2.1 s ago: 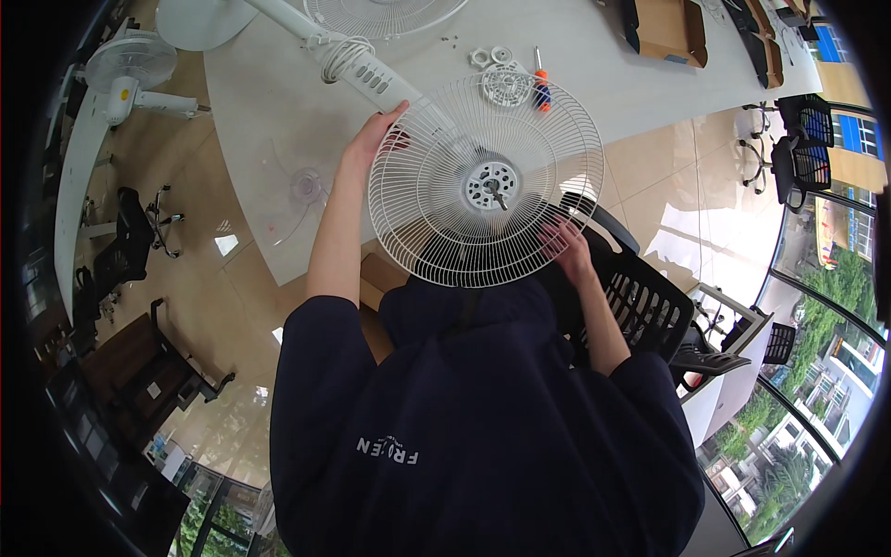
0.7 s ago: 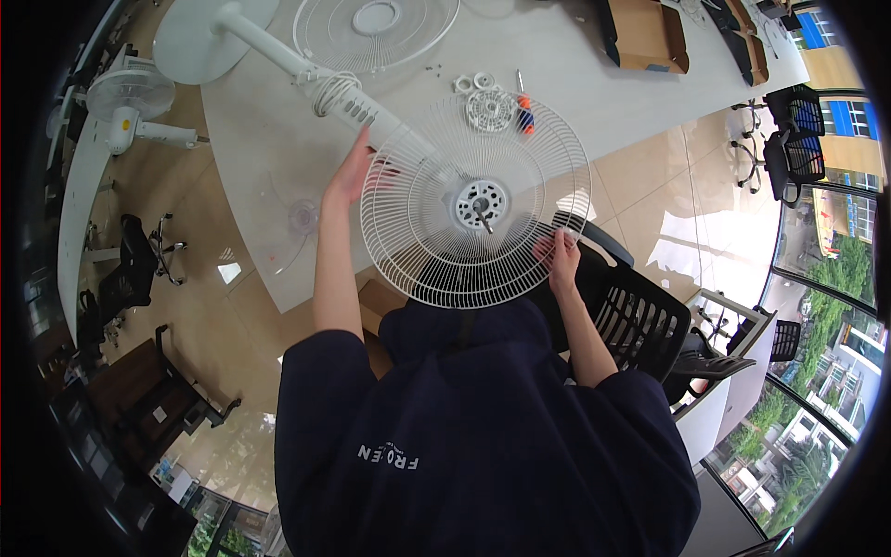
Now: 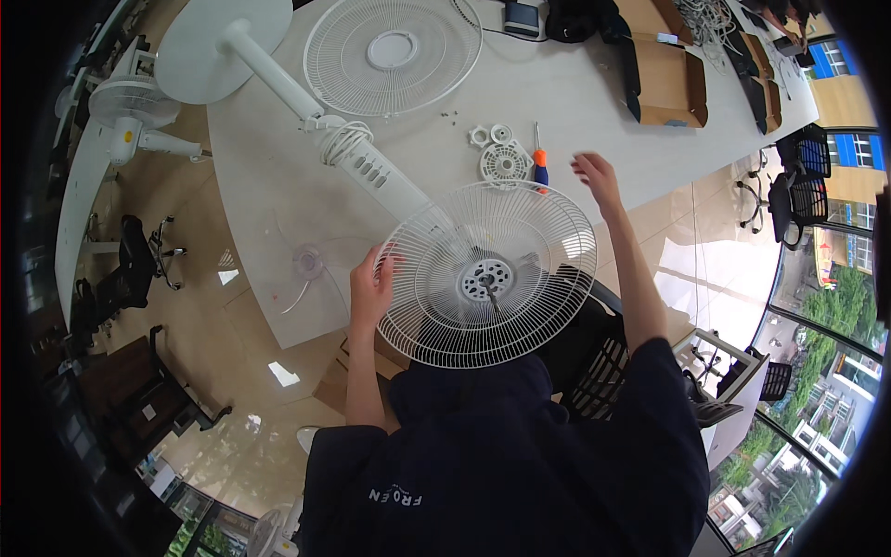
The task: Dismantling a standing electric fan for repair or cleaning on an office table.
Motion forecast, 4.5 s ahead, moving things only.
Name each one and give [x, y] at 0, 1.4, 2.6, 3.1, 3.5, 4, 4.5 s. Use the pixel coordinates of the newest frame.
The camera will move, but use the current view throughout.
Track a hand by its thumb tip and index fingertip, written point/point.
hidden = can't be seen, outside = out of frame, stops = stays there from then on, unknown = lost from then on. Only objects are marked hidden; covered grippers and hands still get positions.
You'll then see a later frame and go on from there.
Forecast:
small white blade cap knob: [501, 134] [530, 131] [542, 132] [554, 182] [561, 220] [537, 262] [566, 273]
right hand: [579, 160]/[572, 160] [537, 122]/[522, 123] [560, 117]/[520, 110] [582, 170]/[550, 171] [583, 216]/[560, 214] [559, 264]/[537, 258] [576, 278]/[565, 260]

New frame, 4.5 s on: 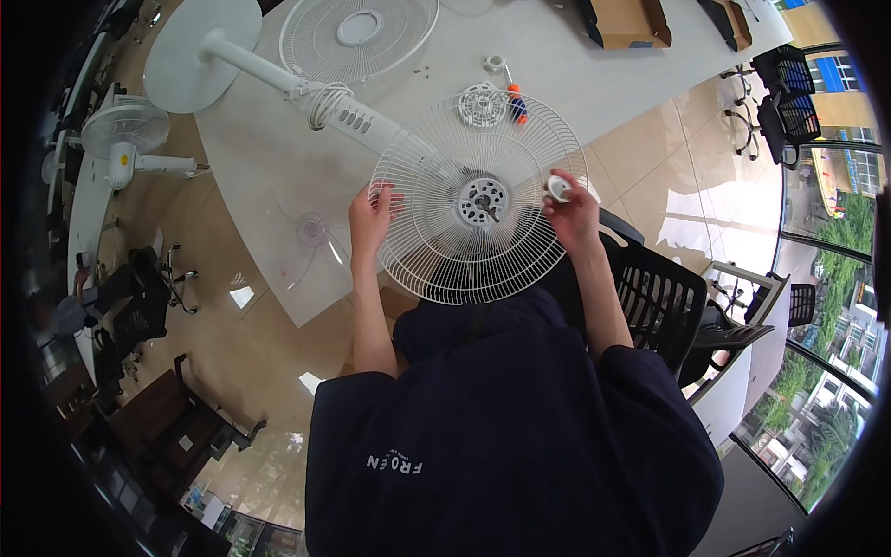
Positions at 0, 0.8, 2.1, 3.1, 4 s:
white wire rear fan grille: [483, 202] [481, 202] [475, 206] [474, 216] [486, 233]
small white blade cap knob: [560, 187] [565, 157] [560, 166] hidden [537, 87]
left hand: [388, 188]/[393, 188] [383, 195]/[390, 196] [375, 188]/[382, 191] [371, 218]/[378, 221] [374, 234]/[377, 234]
right hand: [571, 190]/[556, 175] [571, 146]/[557, 157] [566, 161]/[553, 159] [525, 98]/[533, 77] [484, 107]/[473, 73]

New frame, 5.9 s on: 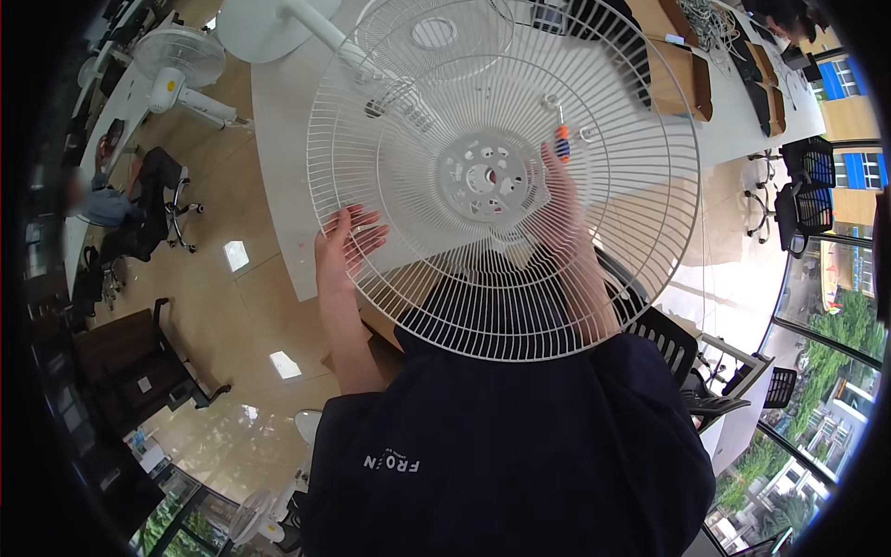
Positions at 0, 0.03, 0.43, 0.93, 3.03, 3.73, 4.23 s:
white wire rear fan grille: [483, 178] [484, 177] [501, 183] [501, 193] [480, 196] [359, 140] [438, 148]
round white slotted motor cover: hidden hidden hidden hidden [528, 198] [570, 198] [594, 187]
left hand: [340, 208]/[356, 207] [343, 208]/[358, 207] [344, 203]/[360, 203] [346, 201]/[362, 201] [328, 209]/[342, 208] [293, 237]/[305, 228] [320, 226]/[333, 220]

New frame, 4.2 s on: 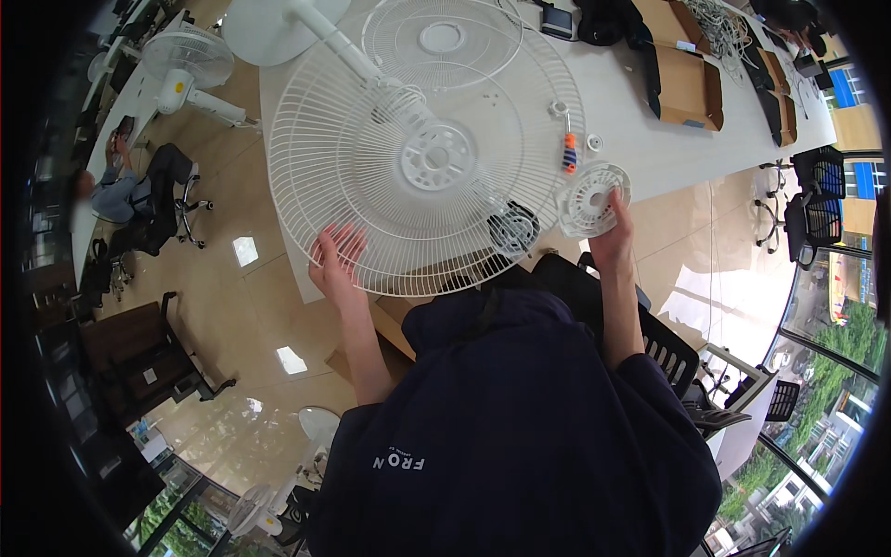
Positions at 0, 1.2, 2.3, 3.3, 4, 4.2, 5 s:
white wire rear fan grille: [437, 157] [483, 169] [484, 182] [491, 197] [370, 184] [369, 182] [346, 162]
round white slotted motor cover: [594, 199] [659, 208] [620, 221] [627, 167] [620, 172] [616, 174] [580, 208]
left hand: [320, 234]/[333, 227] [345, 220]/[354, 201] [316, 209]/[326, 178] [318, 209]/[341, 173] [294, 275]/[291, 239] [295, 276]/[297, 236] [299, 266]/[312, 226]
right hand: [617, 191]/[602, 178] [679, 207]/[664, 178] [643, 229]/[648, 200] [648, 168]/[657, 138] [654, 176]/[628, 153] [644, 175]/[622, 154] [623, 179]/[585, 179]

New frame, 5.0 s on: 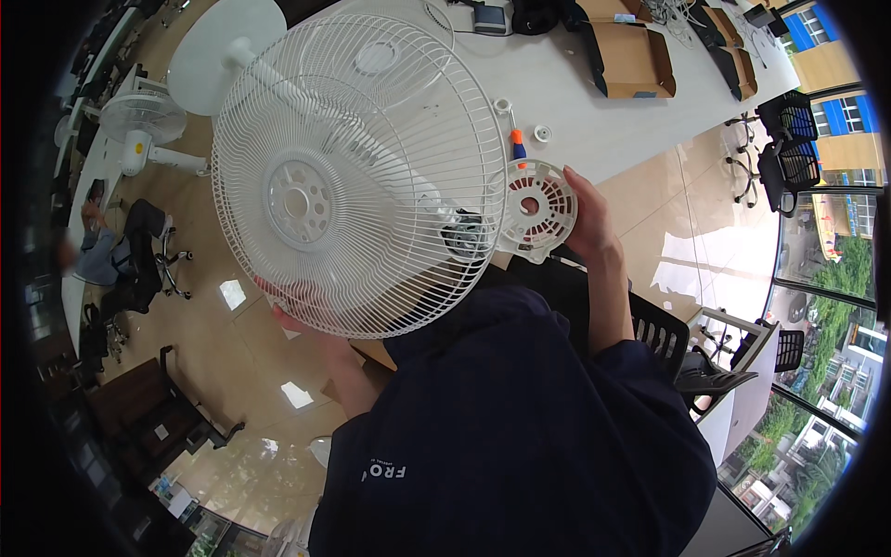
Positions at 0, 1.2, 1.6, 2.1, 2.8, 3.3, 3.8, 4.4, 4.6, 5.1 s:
white wire rear fan grille: [301, 199] [393, 196] [372, 197] [372, 191] [318, 176] [404, 201] [419, 202] [448, 215] [441, 226] [452, 248]
round white slotted motor cover: [530, 206] [569, 155] [601, 166] [601, 180] [570, 194] [594, 174] [590, 170] [603, 153] [630, 156] [633, 130]
left hand: [273, 306]/[280, 265] [292, 297]/[282, 256] [280, 297]/[268, 263] [279, 296]/[270, 260] [263, 314]/[247, 273] [284, 307]/[273, 264] [274, 323]/[262, 261] [299, 364]/[266, 302] [300, 323]/[278, 283] [315, 291]/[313, 259]
right hand: [570, 169]/[532, 176] [592, 154]/[570, 137] [583, 161]/[582, 161] [576, 169]/[573, 169] [578, 193]/[561, 182] [596, 174]/[579, 168] [594, 168]/[574, 159] [604, 153]/[584, 140] [629, 163]/[610, 133] [649, 163]/[637, 147]

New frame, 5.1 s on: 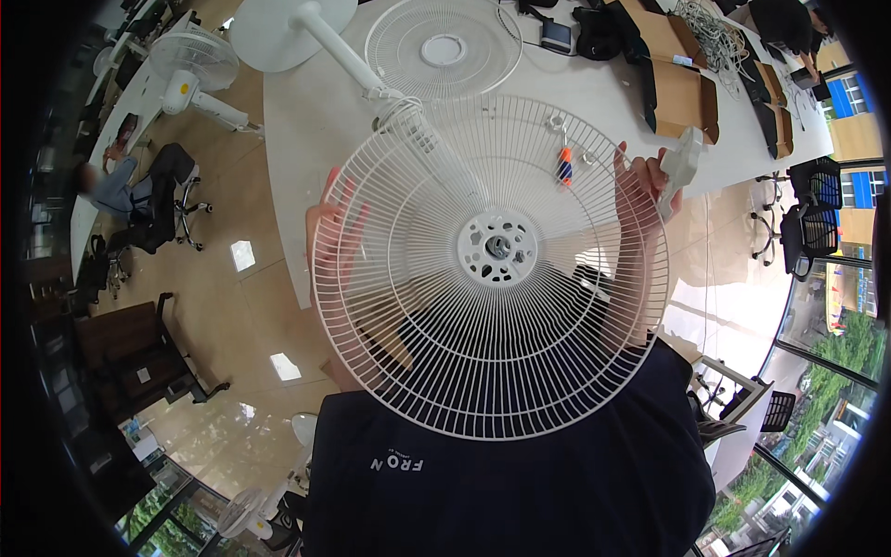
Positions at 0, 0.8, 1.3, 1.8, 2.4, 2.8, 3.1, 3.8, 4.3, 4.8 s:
white wire rear fan grille: [497, 248] [507, 210] [549, 220] [535, 229] [528, 250] [526, 254] [522, 262] [511, 245] stops
round white slotted motor cover: [679, 168] [644, 223] [624, 266] [594, 292] [596, 302] [592, 306] [585, 310] [579, 285] [534, 268] [520, 260]
left hand: [348, 266]/[352, 234] [344, 187]/[402, 159] [427, 240]/[449, 208] [428, 273]/[432, 223] [418, 261]/[438, 219] [412, 266]/[430, 220] [415, 268]/[433, 227] [416, 250]/[422, 226] stops
right hand: [688, 201]/[681, 184] [663, 207]/[633, 185] [635, 270]/[626, 263] [609, 299]/[601, 288] [609, 305]/[600, 297] [605, 312]/[597, 305] [597, 314]/[590, 306] [596, 290]/[597, 283] [547, 265]/[547, 255] [535, 268]/[539, 264]

